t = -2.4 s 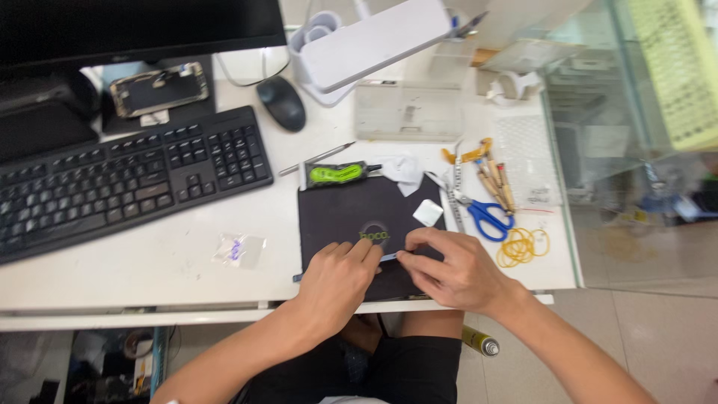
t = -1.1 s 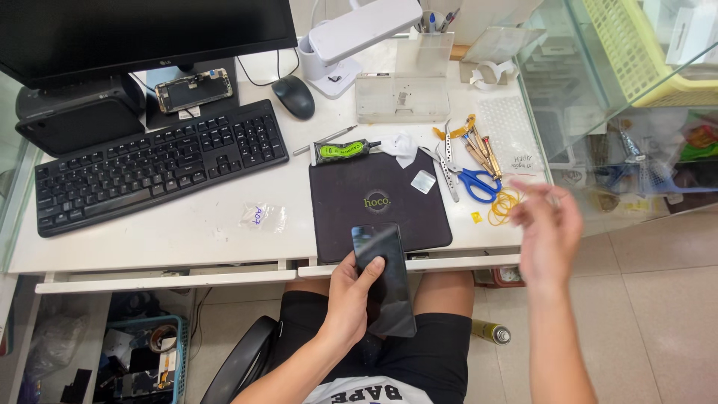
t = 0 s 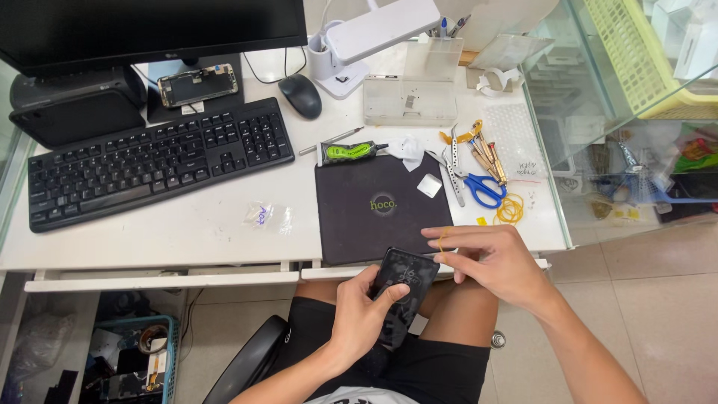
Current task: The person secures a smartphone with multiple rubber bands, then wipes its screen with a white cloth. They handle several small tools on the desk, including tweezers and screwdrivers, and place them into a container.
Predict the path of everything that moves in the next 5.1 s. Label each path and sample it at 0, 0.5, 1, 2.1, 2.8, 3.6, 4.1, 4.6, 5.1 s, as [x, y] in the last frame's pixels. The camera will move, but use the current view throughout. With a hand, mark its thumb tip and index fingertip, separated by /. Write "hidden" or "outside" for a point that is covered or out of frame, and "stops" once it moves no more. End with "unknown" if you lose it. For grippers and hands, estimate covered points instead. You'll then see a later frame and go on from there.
dark smartphone: [395, 297] [400, 264] [412, 229] [385, 253] [411, 240] [411, 243] [428, 234] [402, 252] [410, 251]
yellow rubber band: [441, 241] [433, 209] [439, 216] [465, 270] [424, 234] [447, 228] [420, 226] [434, 234] [446, 242]
left hand: [407, 287]/[400, 286] [416, 252]/[397, 257] [409, 237]/[402, 225] [423, 266]/[421, 251] [399, 237]/[391, 223] [396, 236]/[393, 220] [411, 237]/[412, 221] [390, 235]/[387, 216] [394, 248]/[390, 232]
right hand: [445, 257]/[435, 246] [415, 229]/[415, 229] [436, 228]/[433, 215] [447, 277]/[458, 264] [453, 249]/[454, 244] [519, 211]/[495, 173] [442, 249]/[418, 207] [509, 246]/[512, 242] [526, 233]/[513, 194]

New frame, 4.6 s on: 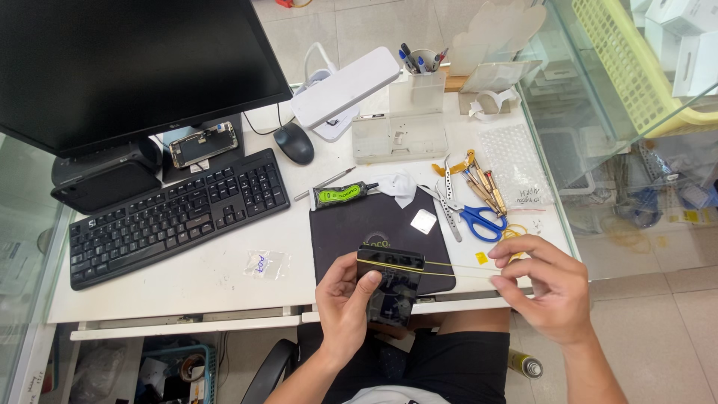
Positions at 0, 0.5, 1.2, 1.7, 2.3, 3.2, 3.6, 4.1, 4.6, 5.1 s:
dark smartphone: [389, 290] [398, 288] [407, 285] [401, 296] [405, 294] [416, 276] [400, 246] stops
yellow rubber band: [420, 270] [430, 278] [402, 282] [413, 283] [449, 290] [409, 274] [395, 239] [397, 240] stops
left hand: [376, 274]/[374, 255] [382, 286]/[378, 270] [395, 283]/[392, 267] [385, 288]/[383, 267] [388, 292]/[389, 285] [403, 274]/[405, 265] [386, 242]/[383, 231] [371, 231]/[378, 226] [370, 239]/[371, 237] [373, 246]/[376, 240]
right hand: [495, 280]/[498, 276] [510, 267]/[494, 227] [424, 287]/[416, 261] [495, 286]/[503, 297] [450, 290]/[433, 255] [435, 280]/[424, 264] [426, 245]/[423, 228] stops

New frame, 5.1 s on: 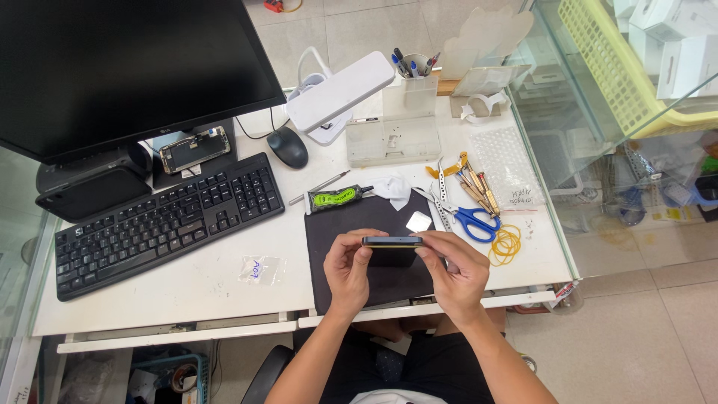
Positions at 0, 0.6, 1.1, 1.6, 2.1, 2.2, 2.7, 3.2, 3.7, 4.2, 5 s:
dark smartphone: [393, 249] [392, 252] [389, 257] [378, 263] [378, 289] [381, 292] [386, 301] [382, 269] [384, 279] stops
yellow rubber band: [392, 247] [390, 250] [388, 258] [364, 216] [374, 240] [382, 242] [418, 310] [384, 274] [370, 255] [366, 250] [368, 247]
yellow rubber band: hidden hidden hidden [507, 247] [532, 236] [536, 236] [414, 273] [416, 269] [424, 278] [422, 294] [429, 295]
left hand: [368, 249]/[370, 242] [374, 256]/[372, 243] [380, 263]/[380, 254] [371, 262]/[385, 261] [372, 283]/[384, 283] [371, 290]/[383, 272] [362, 309]/[369, 281] [368, 272]/[370, 253] [364, 291]/[380, 281] [379, 294]/[384, 286] [384, 298]/[379, 296]
right hand: [420, 247]/[421, 235] [419, 257]/[422, 247] [403, 267]/[417, 240] [506, 258]/[505, 251] [534, 244]/[533, 237] [543, 238]/[541, 238] [420, 294]/[408, 272] [413, 270]/[407, 262] [420, 289]/[412, 274] [418, 299]/[412, 287] [419, 295]/[419, 287]

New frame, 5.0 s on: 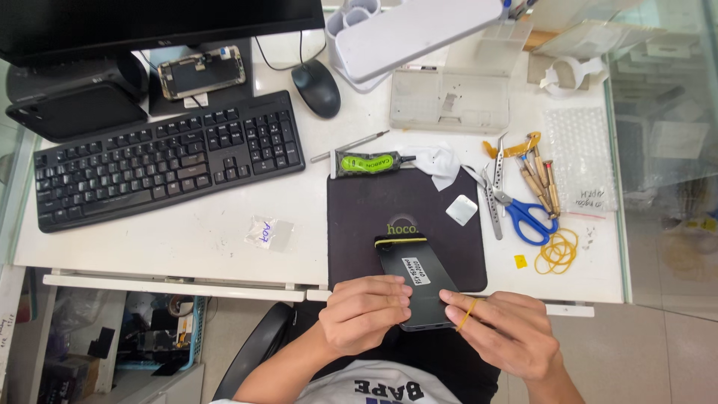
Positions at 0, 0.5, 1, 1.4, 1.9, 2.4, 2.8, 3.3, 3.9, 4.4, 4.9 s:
dark smartphone: [417, 281] [439, 281] [456, 282] [462, 285] [420, 272] [456, 312] [415, 276] [420, 272] [439, 270] [426, 279] [431, 258]
yellow rubber band: [401, 240] [423, 248] [419, 268] [416, 283] [413, 301] [409, 306] [406, 309] [415, 301] [418, 306] [421, 311] hidden
yellow rubber band: [466, 314] [482, 307] [508, 293] [460, 270] [458, 273] [441, 302] [463, 281] [459, 284] [423, 275] [453, 284] [462, 257]
left hand: [410, 305]/[407, 307] [424, 285]/[440, 276] [445, 283]/[452, 269] [444, 282]/[449, 270] [413, 267]/[410, 250] [436, 295]/[449, 283] [407, 273]/[405, 253] [412, 270]/[410, 254] [418, 269]/[418, 247] [416, 277]/[415, 256] [414, 255]/[421, 247]
right hand: [452, 308]/[457, 305] [466, 303]/[472, 294] [487, 296]/[494, 278] [461, 302]/[466, 262] [611, 276]/[608, 295] [449, 333]/[436, 271] [545, 309]/[558, 298] [594, 300]/[596, 277] [457, 297]/[448, 247] [578, 290]/[566, 314] [450, 277]/[439, 228]

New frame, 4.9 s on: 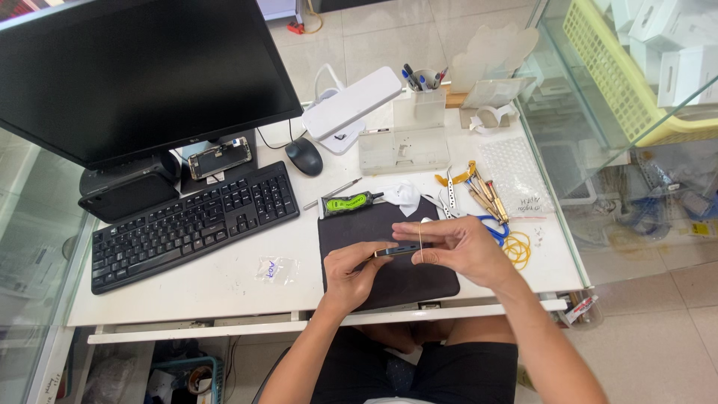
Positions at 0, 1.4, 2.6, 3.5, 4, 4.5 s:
dark smartphone: [399, 250] [385, 231] [389, 227] [396, 225] stops
yellow rubber band: hidden [385, 247] [386, 244] [386, 265] [392, 264] [394, 259]
yellow rubber band: [420, 242] [385, 226] [388, 230] [393, 230] [400, 228] [397, 235]
left hand: [389, 254]/[390, 244] [368, 223]/[370, 212] [367, 228]/[370, 218] [351, 220]/[376, 213] [379, 228]/[381, 215] [377, 235]/[374, 227]
right hand: [414, 259]/[399, 225] [404, 227]/[404, 216] [409, 230]/[407, 226] [418, 229]/[411, 223] [421, 227]/[417, 221] [413, 232]/[418, 227]

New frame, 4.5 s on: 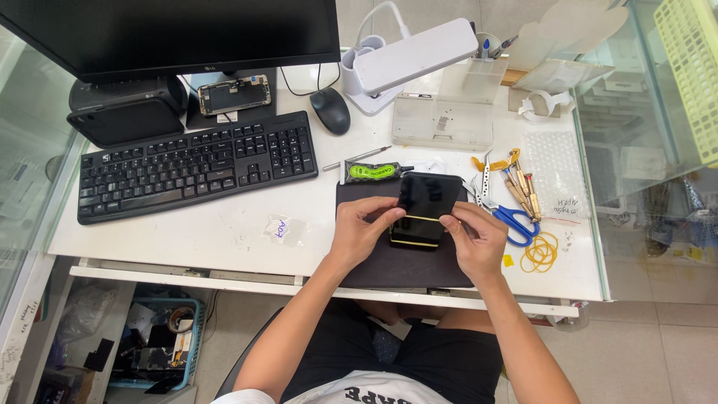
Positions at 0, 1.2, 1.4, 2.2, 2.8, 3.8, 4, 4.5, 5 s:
dark smartphone: [424, 210] [423, 216] [424, 217] [438, 228] [422, 235] [429, 229] [432, 233] [433, 248] [431, 249]
yellow rubber band: [414, 242] [417, 235] [418, 236] hidden hidden [393, 224] [395, 227] [395, 245] hidden
yellow rubber band: [422, 218] [421, 224] [420, 228] [411, 231] [410, 233] [415, 227] [418, 230] [420, 247] [411, 246]
left hand: [401, 213]/[398, 203] [399, 226]/[395, 215] [398, 228]/[396, 217] [416, 240]/[412, 223] [417, 245]/[416, 227] [408, 241]/[400, 215] [416, 253]/[412, 229] [413, 265]/[406, 260] [416, 268]/[415, 239]
right hand: [441, 218]/[447, 213] [442, 224]/[446, 220] [441, 226]/[446, 224] [443, 243]/[445, 218] [434, 240]/[433, 229] [447, 228]/[449, 218] [454, 228]/[455, 217] [456, 246]/[458, 235] [442, 258]/[445, 244]

